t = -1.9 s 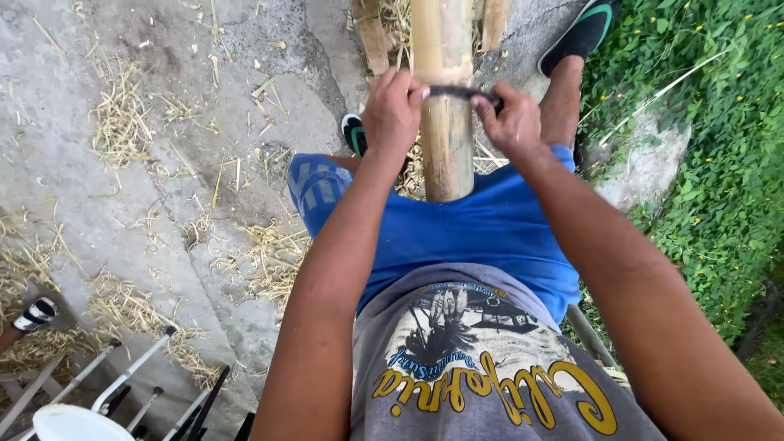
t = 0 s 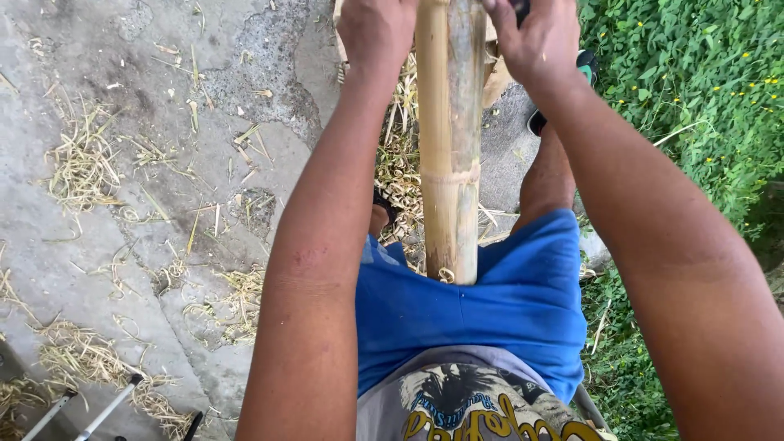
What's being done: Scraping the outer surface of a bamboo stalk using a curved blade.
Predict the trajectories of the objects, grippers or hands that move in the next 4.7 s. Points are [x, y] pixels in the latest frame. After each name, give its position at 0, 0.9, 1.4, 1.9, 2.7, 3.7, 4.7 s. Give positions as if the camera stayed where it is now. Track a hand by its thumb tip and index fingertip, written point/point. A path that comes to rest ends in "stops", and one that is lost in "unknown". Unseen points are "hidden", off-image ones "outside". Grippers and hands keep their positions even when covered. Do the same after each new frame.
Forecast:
curved metal blade with black handle: [516, 6] [467, 143] outside outside [474, 189] hidden [462, 182]
left hand: outside/[389, 4] [438, 145]/[424, 150] unknown
right hand: [506, 10]/outside [492, 153]/[513, 153] outside outside [496, 197]/[520, 197] unknown

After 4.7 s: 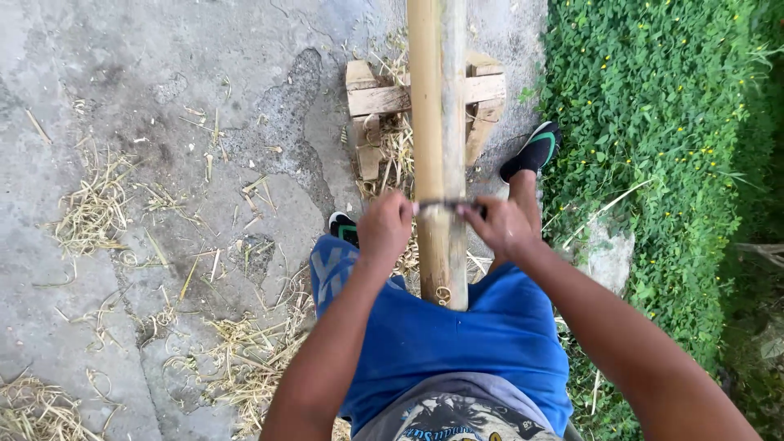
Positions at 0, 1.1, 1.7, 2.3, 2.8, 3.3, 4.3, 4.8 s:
curved metal blade with black handle: [446, 203] [474, 2] [438, 124] [436, 164] outside [474, 22] [432, 208] [442, 28]
left hand: [411, 204]/[403, 211] outside [408, 122]/[395, 128] [406, 166]/[396, 168] outside outside/[372, 0] [403, 208]/[392, 210] [412, 25]/[404, 24]

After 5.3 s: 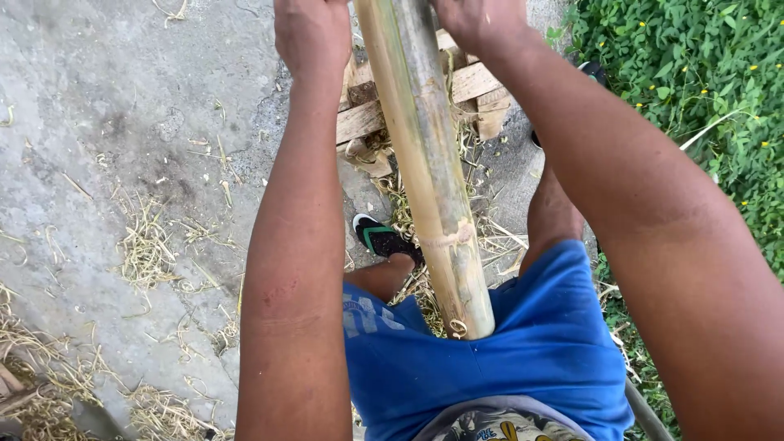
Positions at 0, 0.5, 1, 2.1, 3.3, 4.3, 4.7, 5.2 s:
curved metal blade with black handle: [413, 60] [419, 87] [449, 222] outside [452, 266] outside [421, 96] [450, 248]
left hand: outside [381, 99]/[370, 104] [413, 233]/[407, 236] outside/[311, 6] [416, 267]/[406, 259] [347, 0]/[330, 3] [384, 102]/[369, 106] [417, 251]/[408, 247]

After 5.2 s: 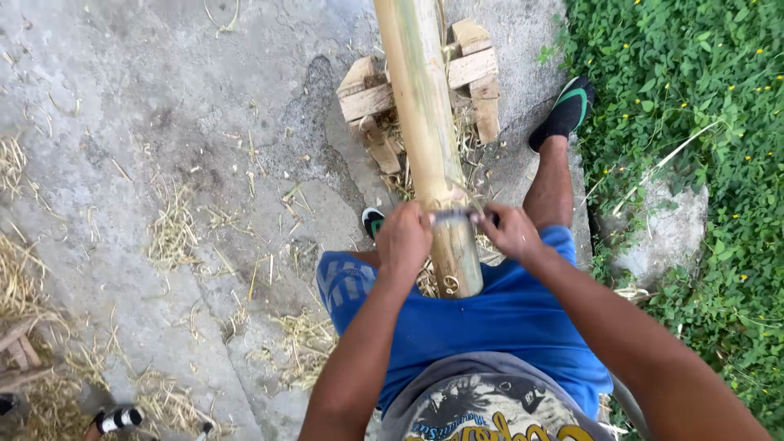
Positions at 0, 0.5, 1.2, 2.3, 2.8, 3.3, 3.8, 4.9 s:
curved metal blade with black handle: [456, 214] [436, 66] [430, 17] [449, 183] outside [472, 36] [447, 161] [467, 63]
left hand: [426, 214]/[418, 210] [405, 69]/[397, 69] [397, 17]/[387, 18] [420, 187]/[411, 188] outside [396, 17]/[380, 24] [420, 159]/[408, 164] [400, 33]/[384, 39]
right hand: [475, 211]/[484, 210] [454, 73]/[468, 83] [447, 25]/[461, 43] [467, 182]/[482, 188] [447, 1]/[461, 7] [450, 26]/[457, 26] [462, 169]/[478, 177] [454, 55]/[458, 68]

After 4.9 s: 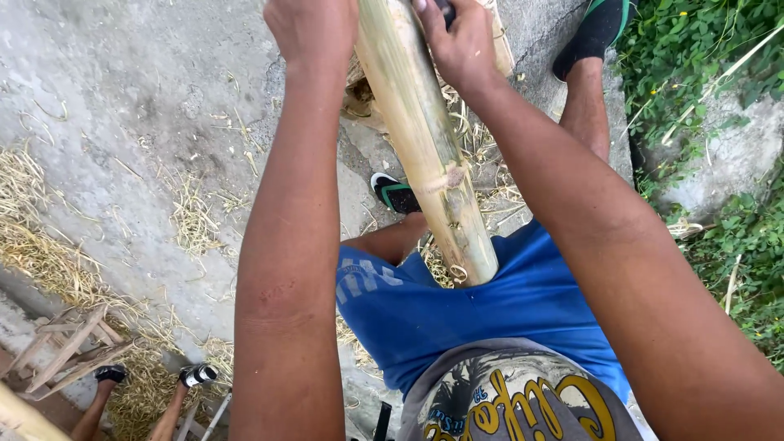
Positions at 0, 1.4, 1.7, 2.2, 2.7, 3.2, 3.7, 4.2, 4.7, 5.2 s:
curved metal blade with black handle: [439, 6] [413, 78] [443, 164] [437, 127] [421, 6] [448, 116] [466, 184] [421, 36] outside outside
left hand: outside [381, 87]/[369, 88] [409, 168]/[398, 173] [402, 129]/[393, 134] outside [418, 120]/[401, 119] [430, 202]/[424, 198] [380, 52]/[370, 46] outside outside
right hand: [417, 2]/[429, 14] [437, 89]/[457, 99] [464, 162]/[483, 163] [461, 131]/[474, 139] [440, 21]/[446, 42] [469, 126]/[480, 137] [487, 178]/[503, 183] [448, 40]/[471, 50] outside outside

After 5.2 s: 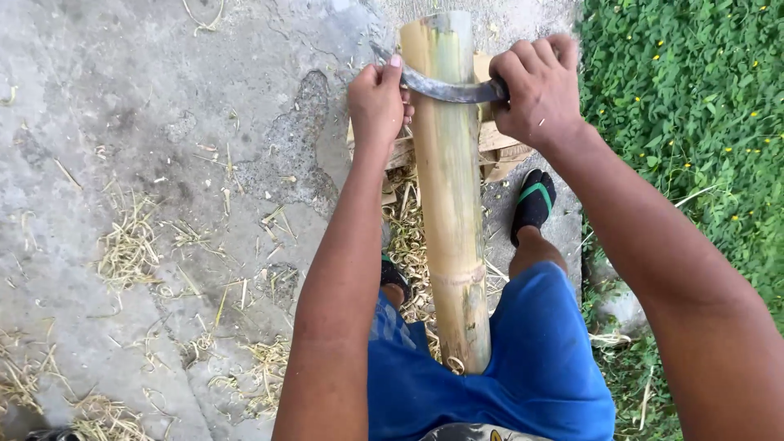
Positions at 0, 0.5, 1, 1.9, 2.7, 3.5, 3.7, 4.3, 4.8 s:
curved metal blade with black handle: [446, 92] [442, 32] [438, 61] outside [438, 49] [440, 2] outside outside outside
left hand: [397, 57]/[402, 86] outside/[400, 18] [388, 17]/[401, 46] outside [387, 18]/[403, 37] outside outside outside outside
right hand: [501, 93]/[503, 77] [507, 25]/[500, 27] [496, 50]/[490, 51] outside [502, 33]/[496, 37] outside outside outside outside

